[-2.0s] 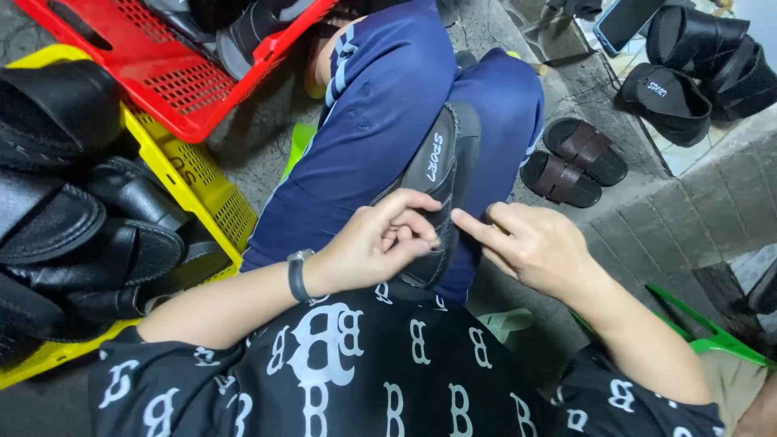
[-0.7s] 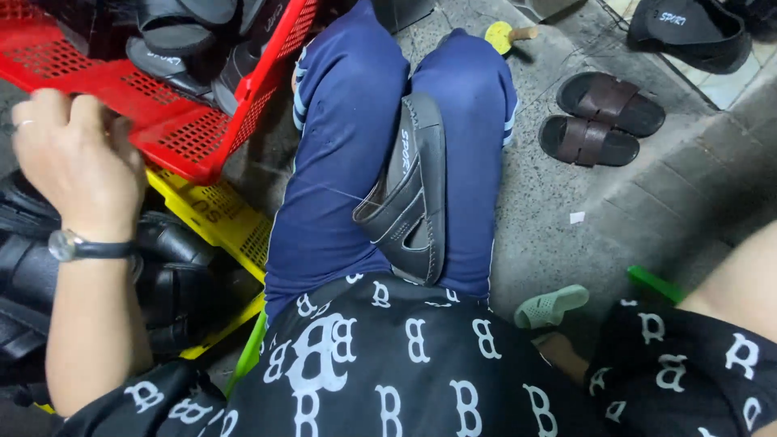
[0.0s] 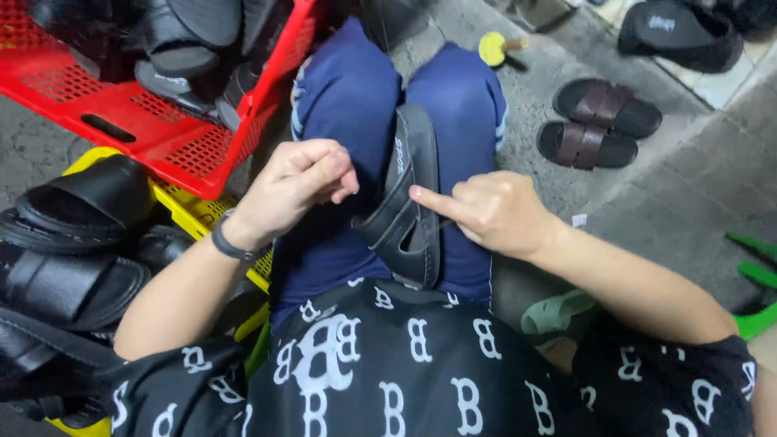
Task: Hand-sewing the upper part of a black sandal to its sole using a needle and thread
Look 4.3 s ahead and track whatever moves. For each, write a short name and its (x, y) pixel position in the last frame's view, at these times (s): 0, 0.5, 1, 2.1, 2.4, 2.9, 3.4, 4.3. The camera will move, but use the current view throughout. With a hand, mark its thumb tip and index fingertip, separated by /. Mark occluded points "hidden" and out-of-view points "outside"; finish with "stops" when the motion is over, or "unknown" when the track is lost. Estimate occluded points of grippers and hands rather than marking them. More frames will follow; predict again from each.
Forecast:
black SPORT sandal: (408, 200) (422, 204) (425, 212) (407, 195) stops
wooden-handled sewing awl: hidden hidden (488, 278) (469, 229) (464, 218) (476, 227) (476, 219) hidden
left hand: (348, 156)/(357, 187) (398, 234)/(399, 202) (394, 233)/(358, 187) (416, 246)/(408, 167) (383, 219)/(399, 214) (393, 218)/(407, 224) (387, 212)/(404, 200) (400, 216)/(419, 214)
right hand: (456, 199)/(417, 188) (437, 274)/(421, 257) (456, 293)/(468, 250) (446, 229)/(432, 216) (458, 227)/(438, 212) (467, 234)/(436, 216) (472, 228)/(439, 209) (440, 228)/(435, 217)

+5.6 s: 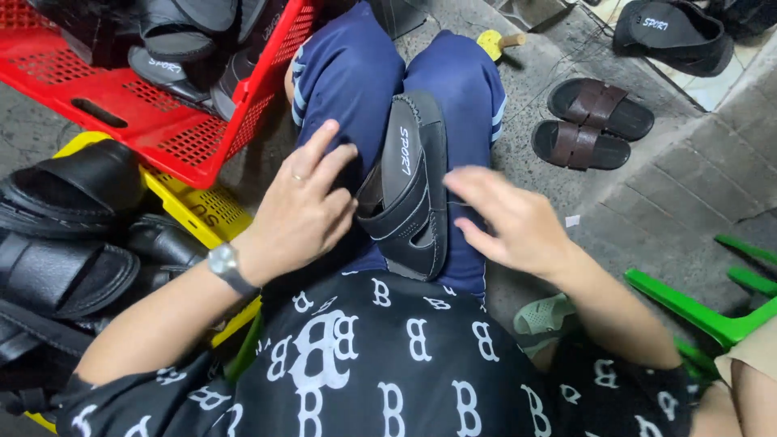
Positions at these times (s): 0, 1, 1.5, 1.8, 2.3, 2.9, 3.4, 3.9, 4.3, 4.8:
black SPORT sandal: (410, 188) (410, 188) (417, 182) (414, 177) (412, 168) (451, 172) (416, 168) (415, 173) (427, 183) (413, 190)
left hand: (358, 207)/(342, 211) (368, 192)/(341, 124) (422, 229)/(415, 174) (418, 227)/(407, 174) (427, 222)/(424, 177) (419, 268)/(459, 234) (381, 276)/(428, 231) (385, 275)/(426, 241) (426, 269)/(419, 236) (402, 199)/(417, 195)
right hand: (463, 218)/(456, 182) (470, 211)/(441, 192) (471, 214)/(439, 197) (474, 212)/(439, 196) (454, 217)/(432, 199) (482, 221)/(472, 214) (475, 230)/(469, 215) (460, 231)/(454, 218) (470, 237)/(467, 224) (441, 220)/(436, 204)

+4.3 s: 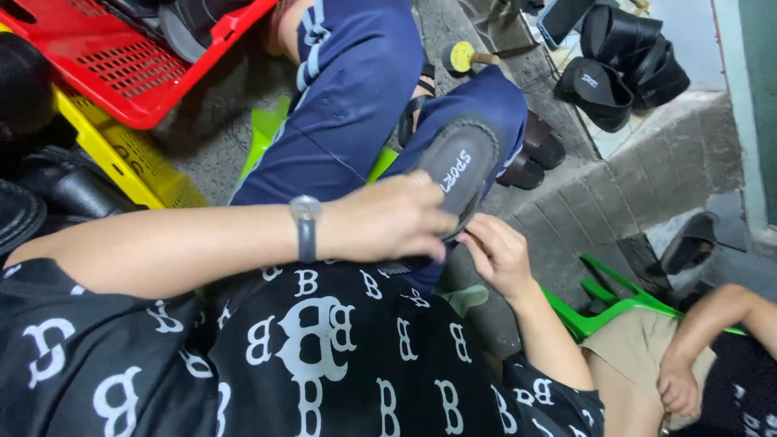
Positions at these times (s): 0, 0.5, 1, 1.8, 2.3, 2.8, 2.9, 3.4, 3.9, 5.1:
black SPORT sandal: (449, 180) (431, 183) (438, 170) (452, 174) (452, 174) (452, 174) (452, 174) (452, 174) (452, 173) (429, 180)
wooden-handled sewing awl: hidden hidden hidden (487, 227) (540, 260) (528, 248) (524, 244) (505, 225) (487, 206) (482, 211)
thin sewing thread: hidden hidden (459, 198) (461, 215) (473, 209) (473, 209) (461, 203) hidden hidden hidden
left hand: (433, 259)/(427, 227) (412, 189)/(426, 187) (402, 181)/(423, 181) (383, 166)/(400, 168) (389, 162)/(401, 165) (382, 171)/(393, 165) (350, 139)/(353, 135) (421, 192)/(405, 201) (437, 213)/(448, 142) (417, 197)/(429, 180)
right hand: (461, 233)/(462, 221) (446, 215)/(444, 199) (522, 219)/(496, 193) (464, 224)/(471, 199) (510, 259)/(505, 269) (502, 246)/(500, 250) (583, 225)/(573, 230) (472, 201)/(464, 182) (474, 210)/(453, 191) (470, 215)/(456, 195)

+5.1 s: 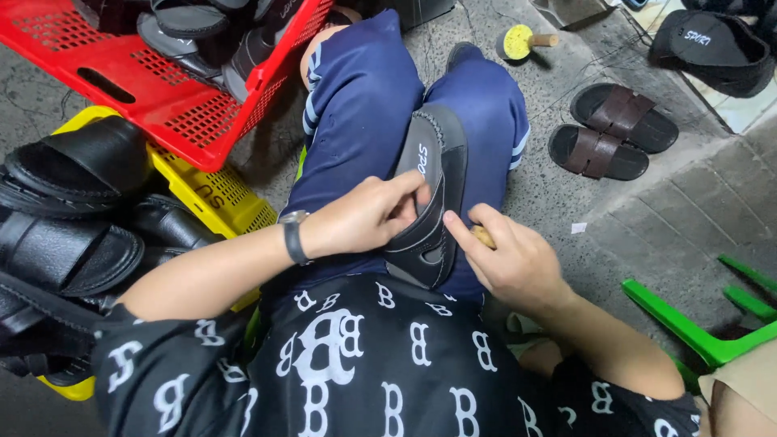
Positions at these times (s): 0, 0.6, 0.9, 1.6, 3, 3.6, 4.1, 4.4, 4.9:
wooden-handled sewing awl: (482, 235) (494, 249) (677, 262) (492, 226) (483, 227) (494, 233) (536, 232) (553, 198) (494, 223)
thin sewing thread: hidden hidden (368, 193) hidden hidden hidden (470, 209) (463, 243) hidden
left hand: (414, 221)/(424, 203) (361, 204)/(388, 192) (266, 123)/(266, 122) (382, 199)/(371, 156) (413, 217)/(425, 201) (380, 207)/(413, 194) (354, 162)/(363, 159) (392, 188)/(396, 215) (431, 247)/(435, 194)
right hand: (469, 239)/(450, 219) (488, 250)/(480, 243) (726, 254)/(705, 275) (480, 226)/(447, 209) (475, 228)/(447, 214) (473, 244)/(477, 240) (524, 201)/(520, 186) (480, 211)/(445, 192) (481, 227)/(452, 208)

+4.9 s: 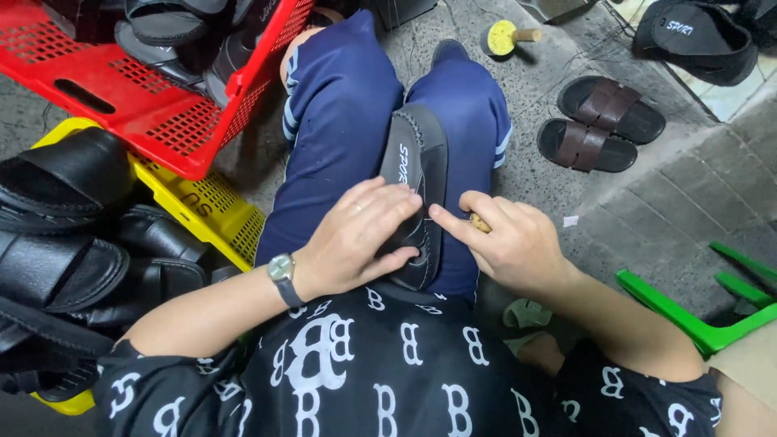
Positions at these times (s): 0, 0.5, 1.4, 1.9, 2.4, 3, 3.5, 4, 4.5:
wooden-handled sewing awl: (478, 222) (479, 225) (481, 230) hidden hidden hidden (478, 254) (480, 237) (482, 219)
left hand: (416, 250)/(417, 196) (374, 232)/(377, 235) (395, 247)/(409, 193) (423, 252)/(425, 191) (360, 224)/(353, 232) (395, 217)/(408, 197) (345, 211)/(376, 193) (380, 216)/(363, 222) (389, 215)/(374, 159)
right hand: (466, 227)/(436, 209) (443, 231)/(434, 214) (476, 228)/(447, 216) (442, 227)/(429, 213) (441, 233)/(432, 218) (516, 237)/(473, 213) (479, 249)/(470, 245) (461, 217)/(450, 195) (473, 221)/(438, 203)

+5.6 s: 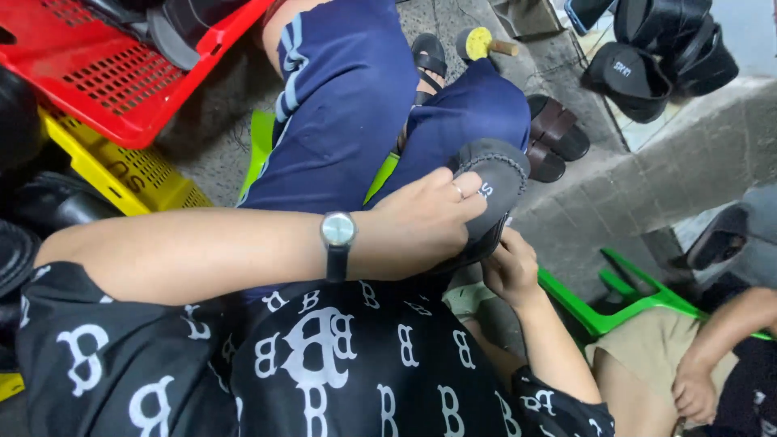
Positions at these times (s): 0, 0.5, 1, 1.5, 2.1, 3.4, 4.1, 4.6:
black SPORT sandal: (480, 200) (422, 193) (433, 204) stops
wooden-handled sewing awl: hidden (470, 225) hidden hidden hidden (484, 234) (486, 234) hidden
thin sewing thread: hidden hidden (458, 234) (375, 175) (473, 252) hidden hidden hidden
left hand: (462, 233)/(453, 236) (418, 225)/(429, 199) (402, 215)/(430, 204) (303, 94)/(307, 69) (412, 128)/(397, 161) (408, 227)/(426, 201) (403, 227)/(443, 211) (404, 227)/(446, 209)
right hand: (484, 248)/(479, 238) (455, 233)/(451, 215) (460, 266)/(450, 261) unknown

